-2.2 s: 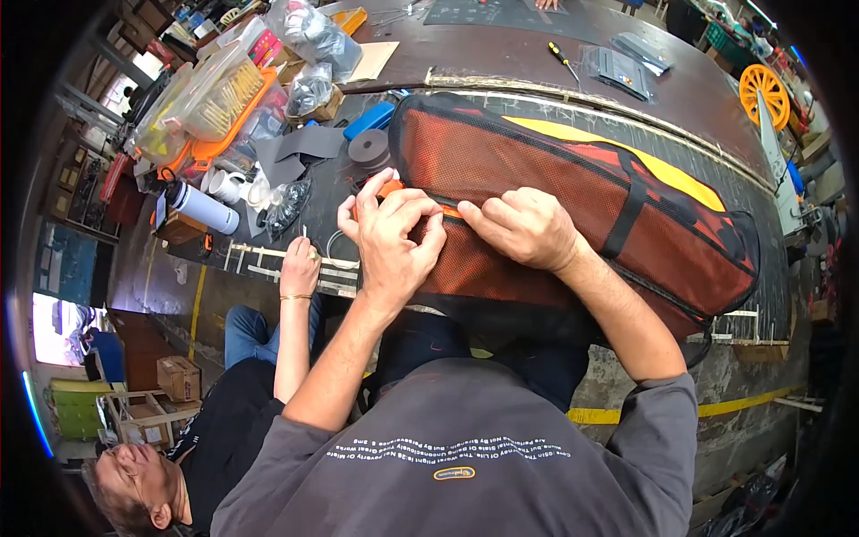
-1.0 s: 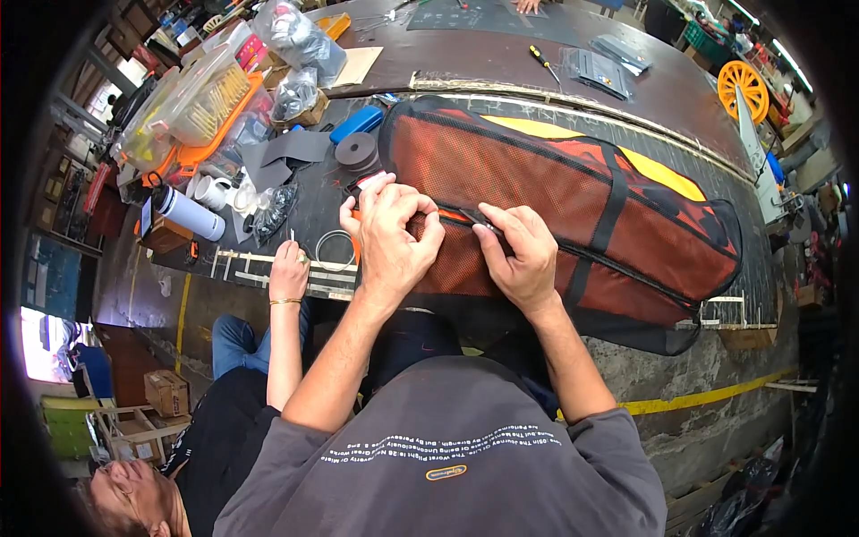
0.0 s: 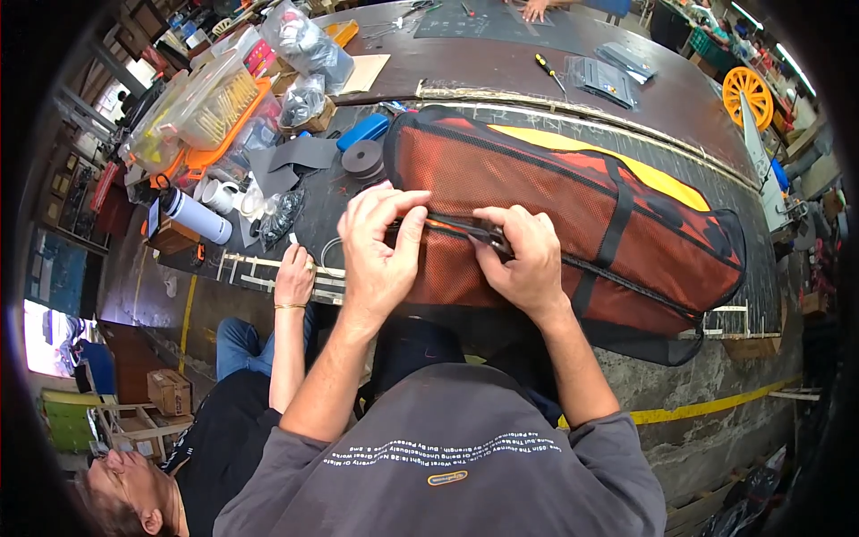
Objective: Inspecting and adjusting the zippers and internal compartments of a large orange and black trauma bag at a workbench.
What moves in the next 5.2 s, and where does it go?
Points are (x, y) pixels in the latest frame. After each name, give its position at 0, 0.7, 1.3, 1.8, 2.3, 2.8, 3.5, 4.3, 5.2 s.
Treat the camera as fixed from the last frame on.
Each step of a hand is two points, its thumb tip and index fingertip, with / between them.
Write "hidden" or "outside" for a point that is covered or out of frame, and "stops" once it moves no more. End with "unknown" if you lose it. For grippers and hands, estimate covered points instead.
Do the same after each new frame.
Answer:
orange and black trauma bag with mesh flaps: (556, 226) (559, 225) (564, 224) (565, 223) (565, 222) (559, 224) (557, 220) (538, 224) (534, 229)
small metal thread snips: (489, 236) (464, 232) (463, 187) (463, 189) (458, 199) (455, 214) (458, 246) (463, 284) (456, 291)
left hand: (426, 217)/(423, 205) (431, 222)/(425, 219) (435, 196)/(421, 194) (431, 200)/(425, 197) (429, 210)/(427, 207) (431, 211)/(428, 208) (434, 211)/(430, 209) (419, 248)/(415, 246) (423, 261)/(417, 263)
right hand: (472, 241)/(478, 219) (464, 232)/(468, 221) (465, 192)/(469, 181) (465, 192)/(469, 184) (460, 203)/(466, 191) (463, 222)/(459, 201) (464, 221)/(455, 201) (455, 281)/(465, 273) (442, 283)/(455, 280)

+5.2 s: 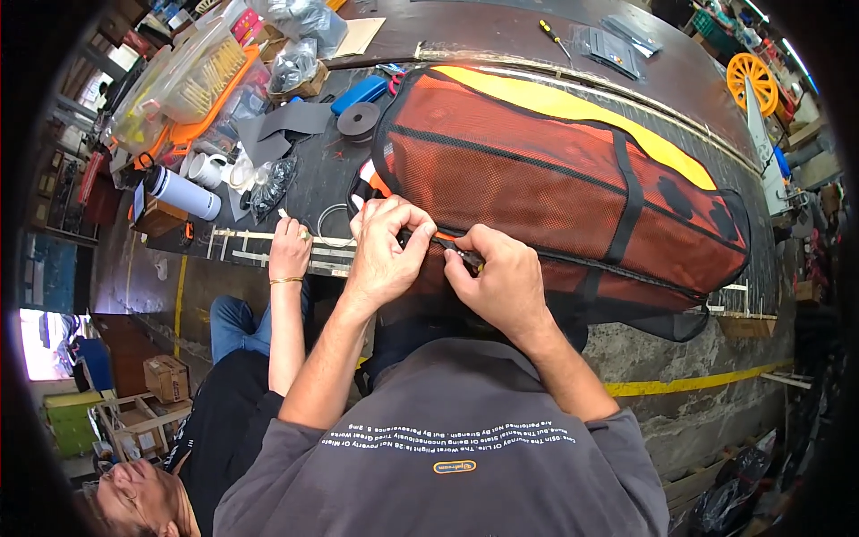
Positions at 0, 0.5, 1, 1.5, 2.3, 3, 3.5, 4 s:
orange and black trauma bag with mesh flaps: (550, 195) (550, 200) (546, 199) (548, 198) (551, 206) (559, 203) (559, 209) (572, 167)
left hand: (431, 227)/(424, 229) (430, 228)/(421, 228) (432, 234)/(427, 235) (416, 219)/(413, 225) (344, 236)/(356, 194) (371, 236)/(379, 209) (384, 237)/(367, 216) (379, 97)/(362, 92)
right hand: (453, 250)/(467, 247) (450, 250)/(467, 246) (453, 251)/(469, 250) (454, 257)/(472, 251) (695, 311)/(688, 321) (691, 300)/(689, 293) (702, 292)/(694, 287) (754, 260)/(740, 259)

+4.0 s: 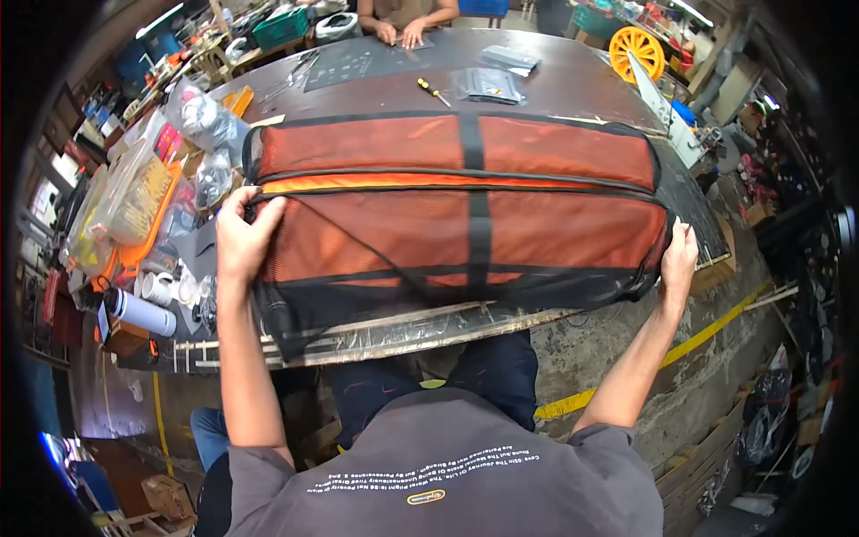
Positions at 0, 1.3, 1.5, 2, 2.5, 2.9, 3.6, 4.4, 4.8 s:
orange and black trauma bag with mesh flaps: (456, 212) (488, 194) (485, 204) (493, 232) (486, 227) (459, 219) (444, 226) (435, 207) (437, 209)
left hand: (281, 199)/(269, 196) (496, 137)/(499, 100) (622, 213)/(633, 158) (643, 219)/(618, 204) (638, 220)/(613, 206) (642, 235)/(621, 220) (464, 185)/(457, 175) (295, 217)/(290, 213) (272, 228)/(279, 233)
right hand: (677, 220)/(665, 225) (626, 268)/(642, 298) (610, 289)/(626, 319) (592, 311)/(606, 305) (584, 314)/(592, 309) (594, 320)/(599, 317) (612, 299)/(611, 298) (621, 234)/(620, 236) (622, 238)/(623, 237)

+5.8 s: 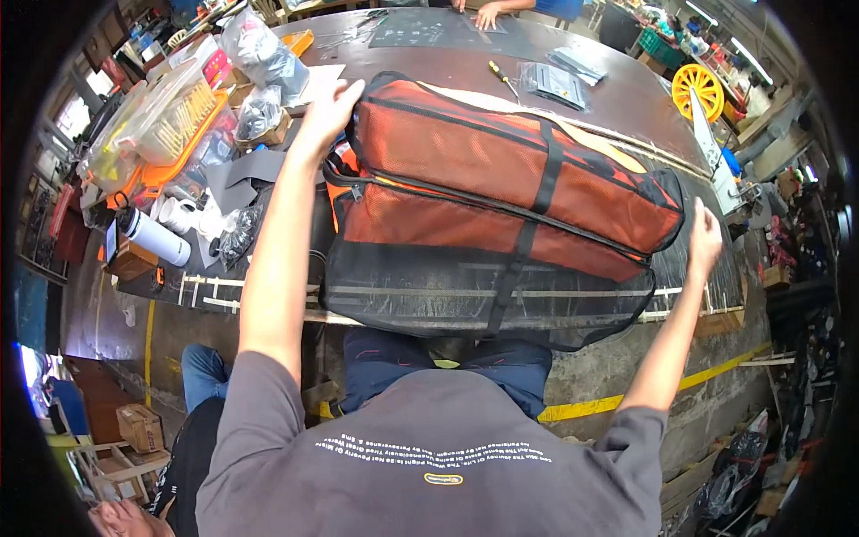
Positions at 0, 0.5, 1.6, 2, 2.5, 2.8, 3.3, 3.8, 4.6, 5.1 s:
orange and black trauma bag with mesh flaps: (507, 201) (508, 204) (521, 203) (524, 198) (539, 200) (540, 201) (524, 207) stops
small metal thread snips: hidden hidden hidden hidden hidden hidden (538, 280) (543, 237) (547, 243) (570, 240)
left hand: (364, 87)/(356, 88) (309, 203)/(329, 170) (326, 180)/(331, 185) (399, 112)/(376, 121) (525, 160)/(539, 124) (531, 178)/(533, 174) (500, 255)/(504, 249) (500, 251)/(501, 247) (509, 216)/(507, 213) (512, 213)/(510, 210)
right hand: (699, 205)/(706, 212) (697, 277)/(702, 273) (667, 264)/(669, 268) (677, 209)/(677, 225) (681, 275)/(686, 260) (640, 248)/(646, 240) (535, 266)/(540, 260) (540, 235)/(545, 227) (549, 239)/(557, 223) (561, 241)/(578, 228)

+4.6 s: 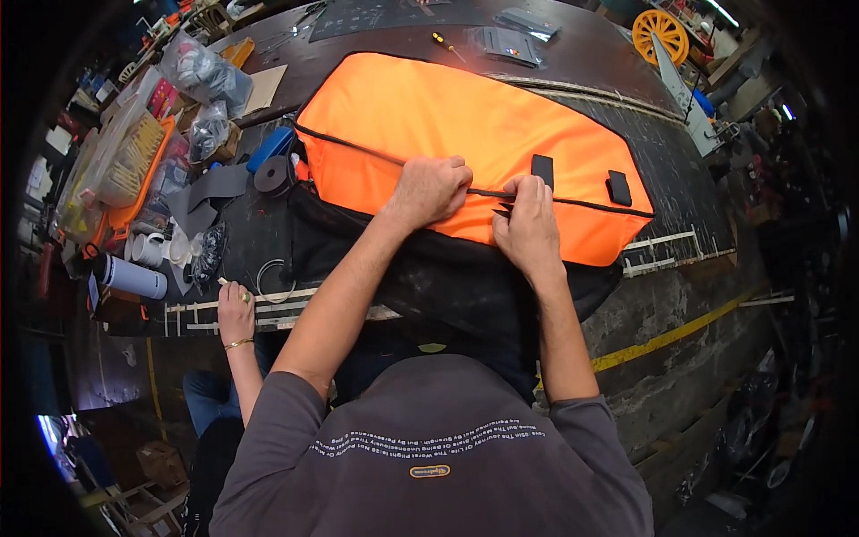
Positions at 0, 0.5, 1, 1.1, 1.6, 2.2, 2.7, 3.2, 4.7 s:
small metal thread snips: (505, 208) (530, 200) (492, 201) (488, 199) (481, 196) (586, 206) (518, 197) (510, 194) (534, 157)
left hand: (461, 186)/(458, 184) (464, 183)/(460, 180) (465, 184)/(460, 181) (465, 185)/(460, 181) (466, 188)/(461, 183) (366, 165)/(358, 177) (309, 144)/(304, 133) (372, 158)/(369, 148) (487, 157)/(485, 156)
right hand: (507, 203)/(512, 185) (521, 203)/(538, 187) (484, 198)/(498, 195) (480, 199)/(493, 196) (473, 195)/(485, 198) (566, 204)/(579, 202) (512, 196)/(523, 195) (503, 195)/(516, 192) (513, 164)/(524, 169)

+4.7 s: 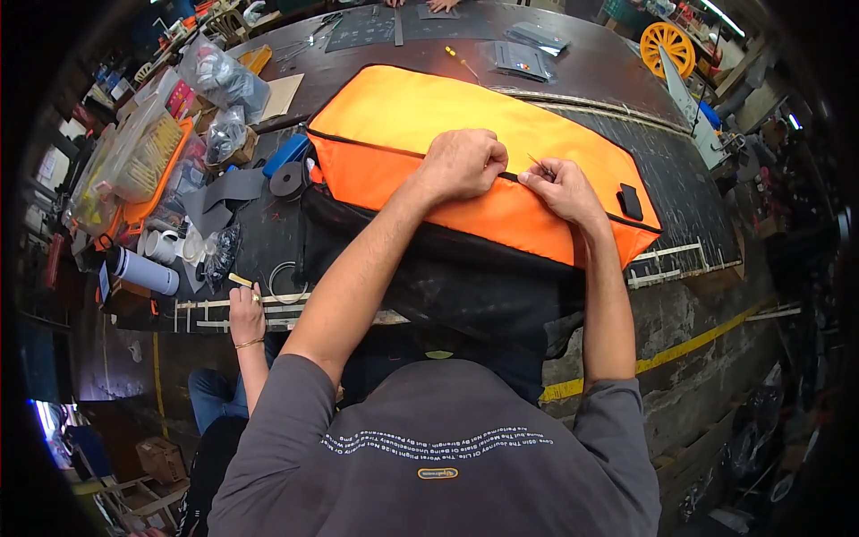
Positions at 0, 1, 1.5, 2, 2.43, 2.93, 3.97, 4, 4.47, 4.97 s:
small metal thread snips: (542, 169) (537, 167) (530, 179) (527, 178) (535, 176) (524, 213) (516, 204) (516, 204) (511, 204) (508, 208)
left hand: (496, 168)/(494, 168) (494, 173)/(494, 167) (496, 172)/(495, 165) (496, 172)/(496, 165) (485, 148)/(484, 144) (484, 187)/(484, 184) (483, 196)/(478, 192) stops
right hand: (521, 175)/(532, 181) (519, 175)/(532, 177) (521, 182)/(525, 173) (517, 181)/(520, 171) (520, 183)/(529, 172) (525, 206)/(521, 200) (509, 206)/(522, 200) (508, 207)/(522, 201) (505, 207)/(519, 199) (501, 209)/(515, 204)

